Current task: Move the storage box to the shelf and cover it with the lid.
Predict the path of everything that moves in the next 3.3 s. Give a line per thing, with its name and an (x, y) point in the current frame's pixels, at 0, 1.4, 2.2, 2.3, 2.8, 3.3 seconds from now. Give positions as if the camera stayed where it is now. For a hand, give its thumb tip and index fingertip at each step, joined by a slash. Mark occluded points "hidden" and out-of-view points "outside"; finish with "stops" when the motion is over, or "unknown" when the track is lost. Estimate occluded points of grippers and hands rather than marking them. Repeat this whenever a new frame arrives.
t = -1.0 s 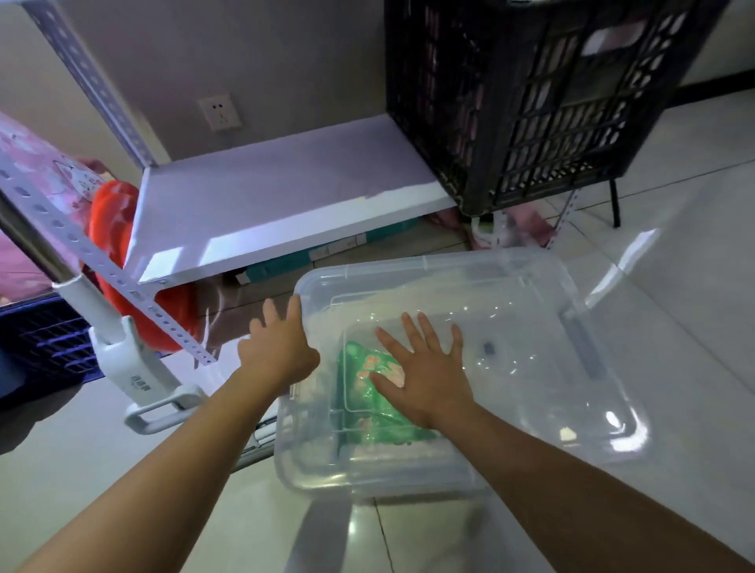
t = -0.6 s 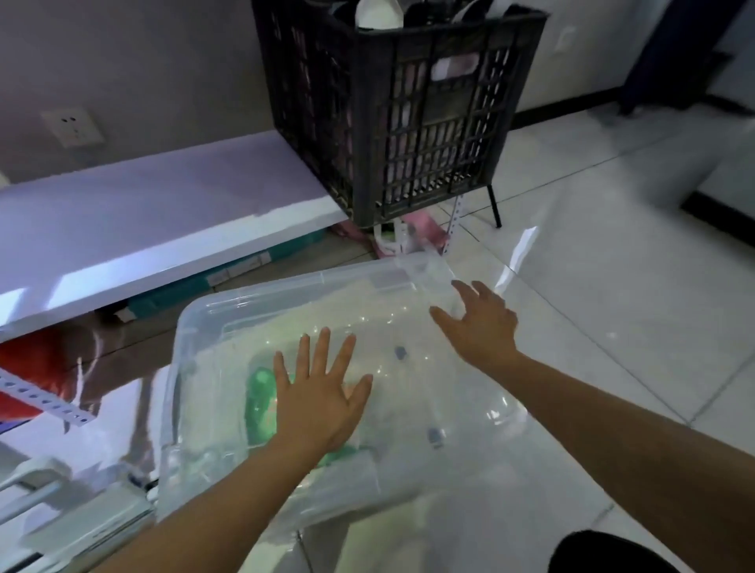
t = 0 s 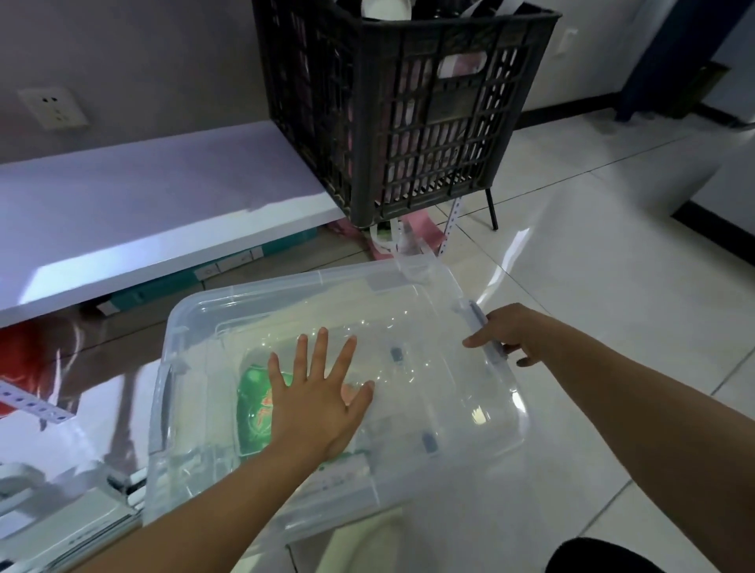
clear plastic storage box with lid: (336, 396) (339, 408) (132, 192) (127, 173) (92, 114) (73, 97)
left hand: (367, 381)/(350, 334) (150, 540)/(148, 495) outside outside outside outside
right hand: (461, 351)/(482, 338) (503, 423)/(502, 400) (370, 173)/(371, 162) (367, 159)/(370, 150) (264, 64)/(275, 47) (253, 104)/(240, 19)

